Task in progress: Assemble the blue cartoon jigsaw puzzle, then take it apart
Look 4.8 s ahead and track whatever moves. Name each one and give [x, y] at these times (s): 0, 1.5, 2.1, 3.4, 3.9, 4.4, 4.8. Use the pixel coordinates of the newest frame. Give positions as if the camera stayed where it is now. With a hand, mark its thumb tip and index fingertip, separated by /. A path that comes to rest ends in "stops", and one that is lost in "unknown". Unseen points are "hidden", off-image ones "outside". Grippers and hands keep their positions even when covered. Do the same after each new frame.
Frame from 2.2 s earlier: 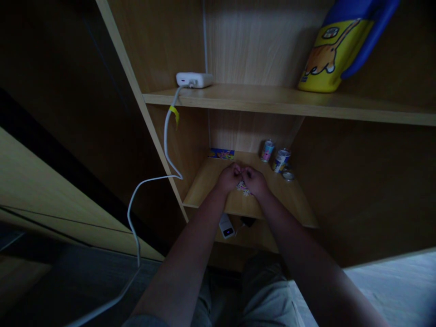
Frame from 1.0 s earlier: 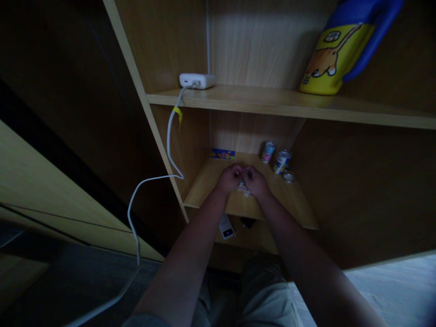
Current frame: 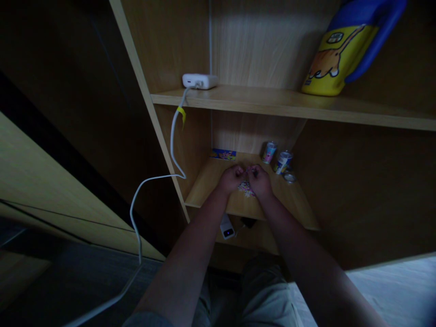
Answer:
blue cartoon jigsaw puzzle pieces: [246, 176] [246, 173] [247, 171] [248, 174] [246, 183] [246, 187] [247, 188]

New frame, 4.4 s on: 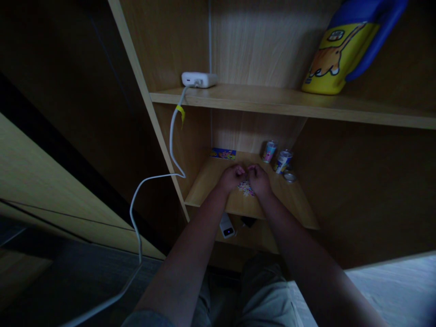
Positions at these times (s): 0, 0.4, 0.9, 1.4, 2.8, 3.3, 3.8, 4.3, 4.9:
blue cartoon jigsaw puzzle pieces: [246, 186] [247, 187] [242, 185] [242, 185] [252, 186] [252, 186] [252, 186] [260, 185] [259, 189]
right hand: [252, 169]/[248, 170] [255, 170]/[250, 169] [244, 178]/[243, 174] [243, 177]/[240, 176] [256, 165]/[253, 175] unknown

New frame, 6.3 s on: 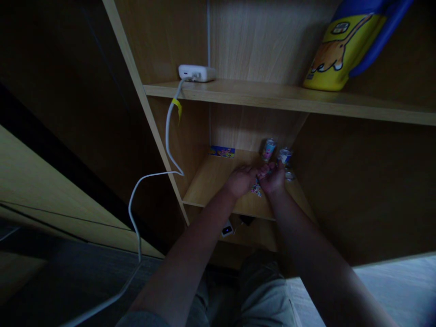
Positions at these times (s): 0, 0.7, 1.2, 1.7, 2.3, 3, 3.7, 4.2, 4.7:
left hand: [255, 178]/[256, 176] [259, 181]/[260, 174] [258, 179]/[259, 174] [253, 175]/[253, 172] [250, 175]/[252, 175] [256, 178]/[255, 173] [256, 179]/[256, 173] [256, 178]/[254, 173] [254, 173]/[250, 168]
right hand: [280, 156]/[274, 169] [273, 156]/[267, 167] [267, 155]/[264, 165] [256, 170]/[259, 165] [258, 169]/[264, 164] [252, 172]/[257, 160] [260, 158]/[254, 159] [264, 156]/[254, 159] [256, 160]/[252, 161]

